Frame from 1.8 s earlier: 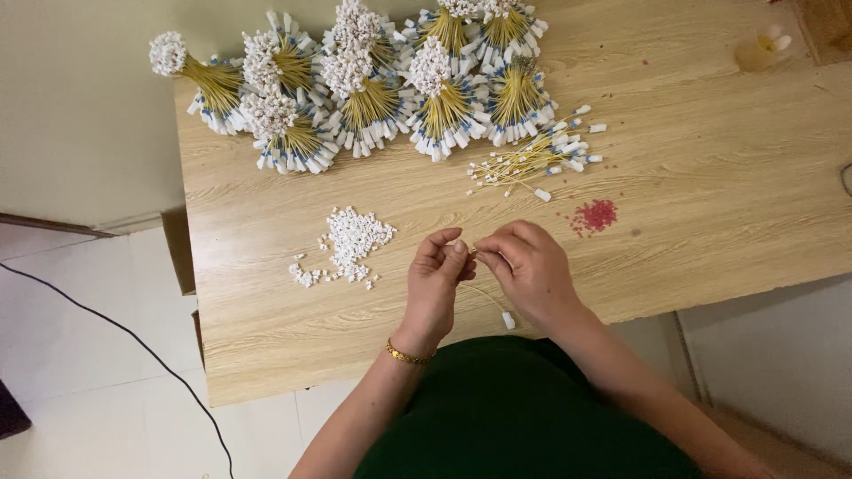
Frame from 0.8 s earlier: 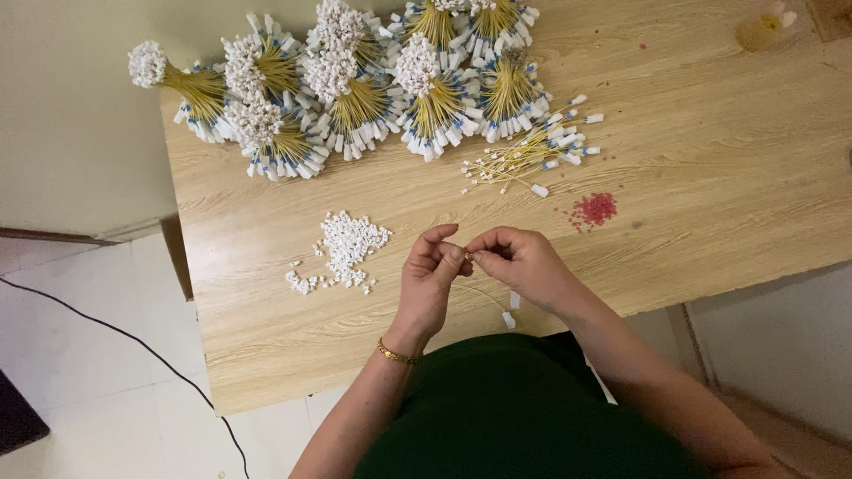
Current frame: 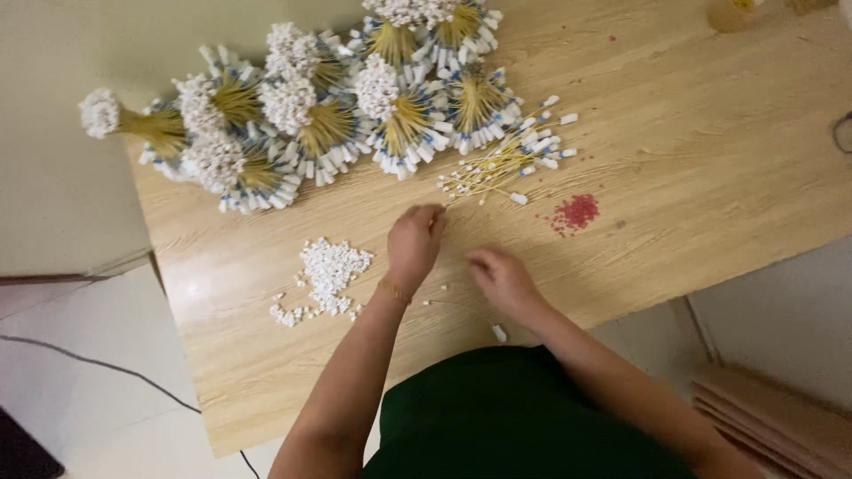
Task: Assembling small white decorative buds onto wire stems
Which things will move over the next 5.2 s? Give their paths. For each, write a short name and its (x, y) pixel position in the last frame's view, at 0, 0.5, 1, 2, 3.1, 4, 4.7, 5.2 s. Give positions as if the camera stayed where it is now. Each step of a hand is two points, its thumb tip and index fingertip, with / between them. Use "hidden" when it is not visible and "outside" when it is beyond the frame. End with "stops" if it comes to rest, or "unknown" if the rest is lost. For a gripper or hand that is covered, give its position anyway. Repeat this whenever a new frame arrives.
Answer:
yellow wire stem with white ends: hidden hidden (486, 185) (476, 193) (474, 246) (485, 255) (470, 269) (471, 270)
left hand: (445, 220)/(443, 213) (450, 192)/(446, 188) (460, 207)/(455, 199) (446, 209)/(446, 205) (451, 241)/(441, 225) (455, 249)/(447, 231) (433, 267)/(429, 263) (444, 200)/(442, 194)
right hand: (476, 265)/(469, 255) (582, 242)/(588, 234) (561, 238)/(567, 235) (518, 242)/(515, 239) (459, 252)/(459, 252) (471, 262)/(466, 249) (538, 202)/(541, 197) (540, 181)/(548, 184)

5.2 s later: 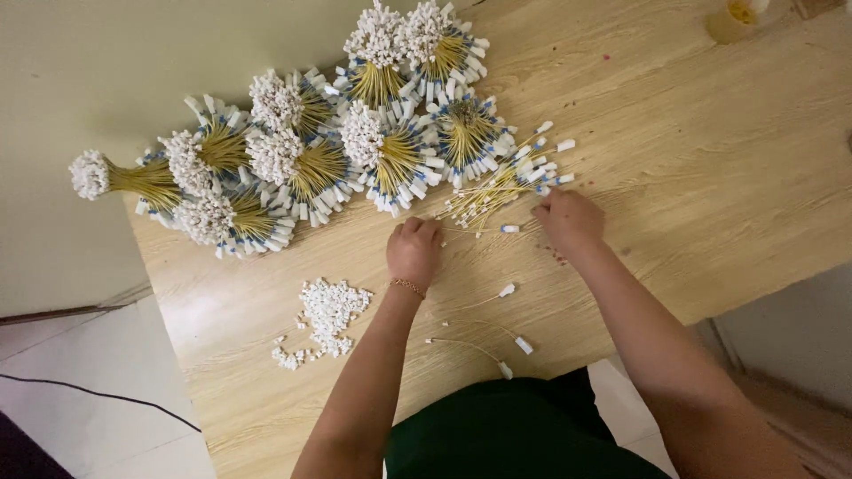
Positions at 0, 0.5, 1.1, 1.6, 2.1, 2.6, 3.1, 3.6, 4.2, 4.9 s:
yellow wire stem with white ends: (473, 220) (471, 225) (452, 285) (465, 305) (463, 320) (465, 326) (466, 318) (470, 311) (476, 304) (476, 304)
left hand: (440, 233)/(437, 227) (438, 235)/(433, 229) (410, 273)/(412, 267) (432, 282)/(430, 272) (437, 297)/(429, 277) (437, 303)/(428, 278) (434, 299)/(425, 271) (443, 303)/(439, 284) (458, 208)/(457, 197) (498, 195)/(487, 196)
right hand: (536, 211)/(545, 212) (525, 245)/(530, 241) (461, 309)/(460, 290) (453, 310)/(449, 295) (439, 322)/(439, 317) (442, 321)/(443, 317) (447, 313)/(444, 304) (451, 309)/(446, 302) (589, 243)/(589, 234) (585, 243)/(581, 233)

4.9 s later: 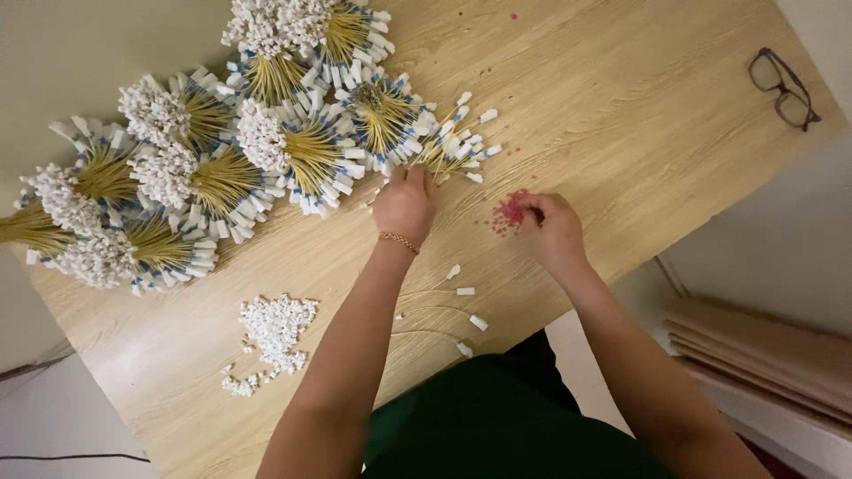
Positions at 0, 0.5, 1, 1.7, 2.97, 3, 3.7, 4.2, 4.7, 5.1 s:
yellow wire stem with white ends: hidden (435, 169) (409, 216) (405, 285) (421, 298) (422, 296) stops
yellow wire stem with white ends: hidden hidden hidden hidden hidden hidden hidden (421, 199) (396, 257) (390, 274)
left hand: (432, 177)/(421, 179) (419, 185)/(414, 181) (377, 258)/(378, 240) (361, 280)/(356, 270) (391, 290)/(376, 264) (393, 290)/(375, 262) (382, 250)/(374, 239) (410, 196)/(407, 190) (353, 270)/(355, 269) (363, 297)/(366, 296)
right hand: (525, 212)/(520, 203) (482, 201)/(488, 196) (478, 225)/(483, 213) (402, 313)/(398, 298) (401, 306)/(394, 302) (405, 305)/(397, 299) (410, 296)/(399, 289) (523, 205)/(524, 195) (476, 223)/(480, 218) (476, 219)/(484, 212)

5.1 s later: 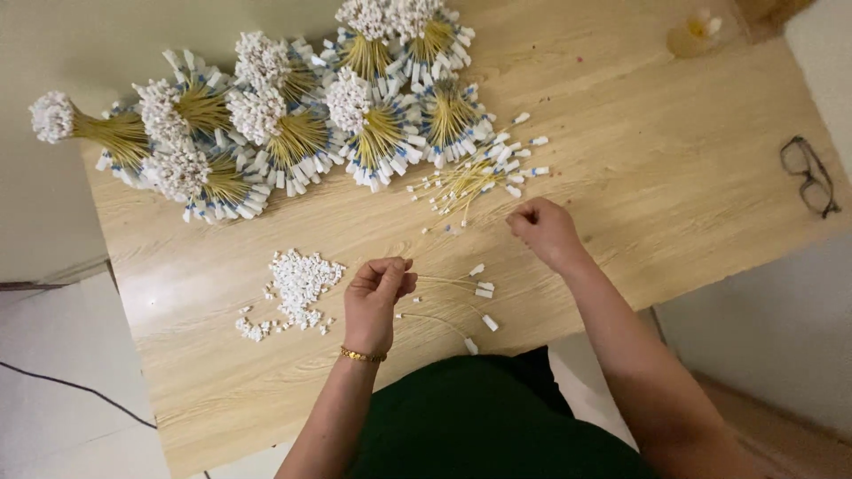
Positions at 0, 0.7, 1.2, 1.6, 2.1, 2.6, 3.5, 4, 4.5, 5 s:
yellow wire stem with white ends: (427, 247) (466, 269) (450, 268) (452, 269) (453, 269) (452, 267) (454, 275) (450, 278) (448, 285) (438, 272)
left hand: (399, 262)/(401, 262) (418, 261)/(421, 258) (420, 261)/(415, 253) (426, 264)/(416, 253) (424, 264)/(416, 253) (423, 262)/(416, 252) (427, 268)/(420, 253) (424, 265)/(415, 245) (424, 280)/(415, 256) (445, 203)/(439, 192)
right hand: (512, 221)/(519, 218) (507, 221)/(504, 215) (441, 276)/(437, 259) (437, 271)/(431, 262) (439, 273)/(432, 263) (446, 269)/(441, 259) (436, 277)/(436, 265) (429, 274)/(428, 261) (429, 286)/(421, 276) (442, 263)/(436, 254)

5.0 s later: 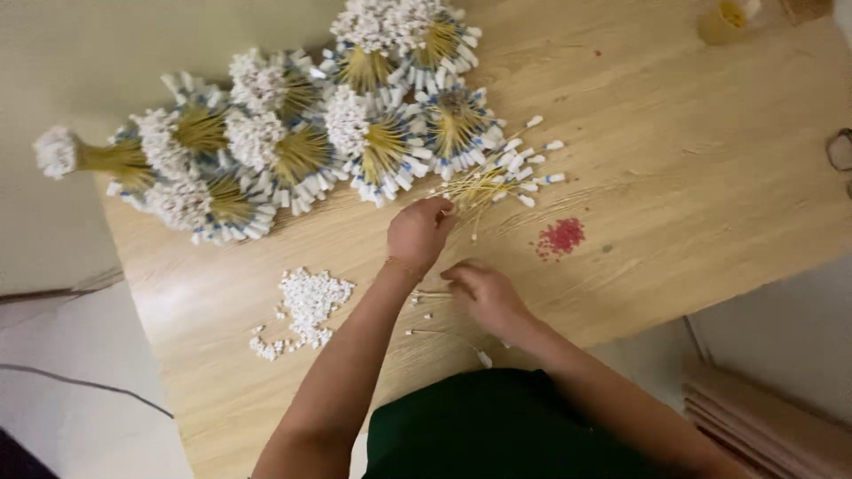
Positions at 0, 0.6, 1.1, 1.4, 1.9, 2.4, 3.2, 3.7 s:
yellow wire stem with white ends: hidden (483, 198) (466, 212) (457, 229) (445, 278) (447, 311) (453, 321) (456, 321)
left hand: (455, 221)/(448, 209) (457, 209)/(451, 199) (434, 229)/(430, 225) (419, 263)/(419, 251) (412, 270)/(415, 262) (413, 276)/(410, 269) (424, 280)/(423, 275) (428, 286)/(418, 280)
right hand: (452, 285)/(446, 276) (543, 258)/(547, 244) (531, 244)/(540, 243) (505, 255)/(511, 251) (455, 295)/(451, 285) (423, 320)/(423, 309) (433, 304)/(432, 300) (438, 305)/(431, 296)

